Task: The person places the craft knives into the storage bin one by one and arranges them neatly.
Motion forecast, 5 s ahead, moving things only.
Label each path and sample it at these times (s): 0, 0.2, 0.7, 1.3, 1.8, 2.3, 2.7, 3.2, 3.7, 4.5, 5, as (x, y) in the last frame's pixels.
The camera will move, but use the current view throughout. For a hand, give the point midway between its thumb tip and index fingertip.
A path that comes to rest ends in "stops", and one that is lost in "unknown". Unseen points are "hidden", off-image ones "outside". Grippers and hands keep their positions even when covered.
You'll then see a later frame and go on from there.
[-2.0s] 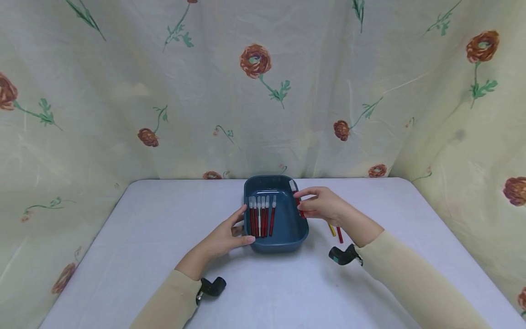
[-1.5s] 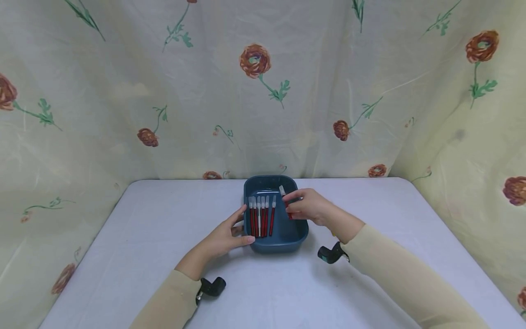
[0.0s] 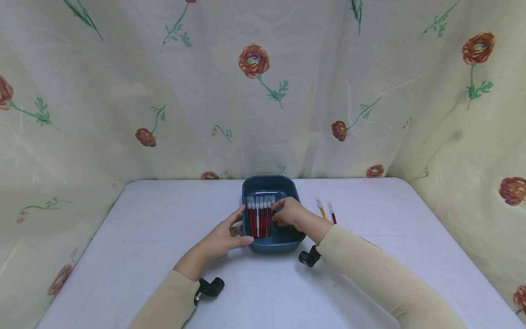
right hand: (278, 211) (278, 212) (279, 211) (288, 201) (305, 196) (318, 203) (327, 211) (332, 217) stops

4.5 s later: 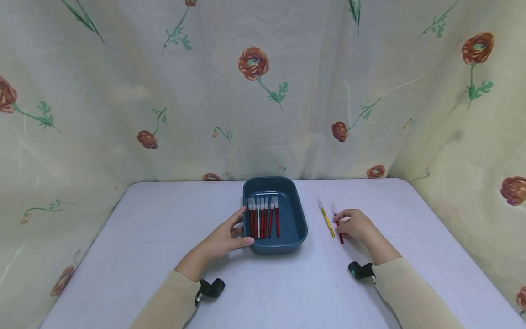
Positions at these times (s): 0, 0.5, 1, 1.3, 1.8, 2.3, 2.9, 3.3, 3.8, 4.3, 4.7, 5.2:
red craft knife with clear cap: (338, 225) (340, 223) (338, 214) (331, 211) (319, 207) (302, 205) (288, 204) (286, 205) (284, 205) (282, 208) (282, 210) (291, 220)
right hand: (336, 222) (337, 219) (335, 212) (330, 208) (318, 205) (305, 202) (292, 202) (289, 203) (285, 203) (284, 206) (286, 206) (295, 200)

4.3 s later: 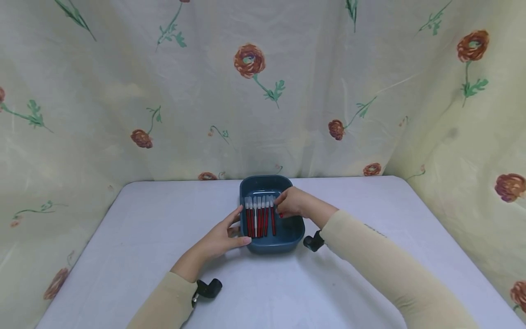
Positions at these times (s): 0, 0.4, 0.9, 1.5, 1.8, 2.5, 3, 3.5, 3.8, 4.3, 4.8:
red craft knife with clear cap: (279, 207) (280, 209) (289, 221) stops
yellow craft knife with clear cap: (326, 222) (326, 222) (326, 222) (326, 222) (326, 222) (325, 217) (323, 218) (325, 217) (326, 217) (328, 216) (326, 206)
right hand: (281, 205) (283, 205) (292, 199) (311, 196) (318, 203) (325, 214) (323, 219) (326, 221) (326, 222) (328, 218) (325, 208)

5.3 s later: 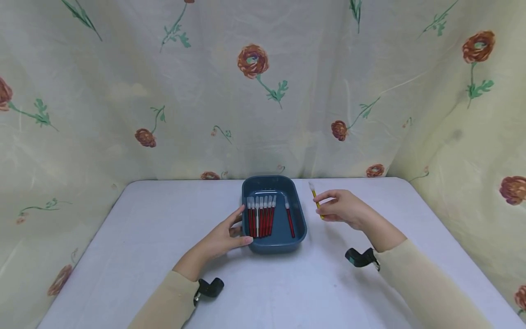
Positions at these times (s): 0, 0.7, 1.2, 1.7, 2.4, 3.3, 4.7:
yellow craft knife with clear cap: (316, 201) (294, 199) (287, 204) (281, 207) (279, 209) (276, 216) (276, 216)
right hand: (317, 203) (297, 202) (290, 203) (285, 207) (283, 208) (286, 202) unknown

